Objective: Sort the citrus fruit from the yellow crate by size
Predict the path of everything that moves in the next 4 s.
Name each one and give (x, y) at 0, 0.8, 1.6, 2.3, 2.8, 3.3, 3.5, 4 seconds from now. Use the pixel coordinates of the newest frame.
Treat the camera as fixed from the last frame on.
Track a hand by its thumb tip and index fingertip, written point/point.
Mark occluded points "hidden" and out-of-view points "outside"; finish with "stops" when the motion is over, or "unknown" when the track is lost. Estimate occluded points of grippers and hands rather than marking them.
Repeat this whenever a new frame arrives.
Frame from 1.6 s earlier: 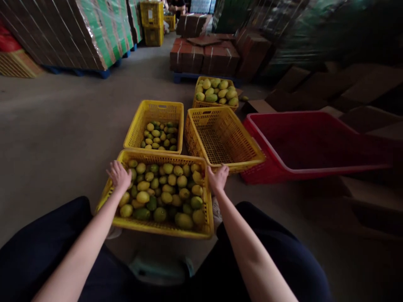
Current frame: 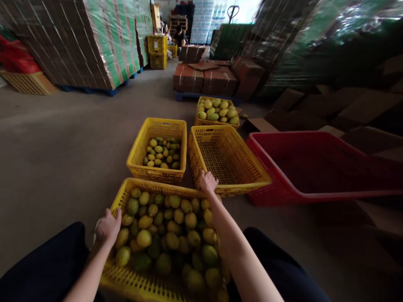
yellow crate full of citrus: (167, 239) (167, 242) (173, 223) (179, 217) stops
empty yellow crate: (227, 159) (220, 156) stops
large yellow-green citrus fruit: (194, 238) (194, 238) (194, 238) (185, 226) (178, 217) (223, 223) (220, 222) (241, 221)
yellow lemon: (144, 238) (144, 238) (144, 238) (144, 238) (144, 238) (144, 238) (144, 238) (167, 220)
left hand: (117, 208)/(110, 215) (114, 207)/(110, 215) (126, 195)/(123, 201) (149, 202)/(145, 195) (148, 229)/(147, 226) unknown
right hand: (202, 171)/(205, 175) (201, 169)/(203, 167) (226, 210)/(228, 215) (191, 213)/(190, 207) (176, 204)/(176, 203) (221, 201)/(218, 201) (216, 200)/(215, 202) (235, 197)/(233, 200)

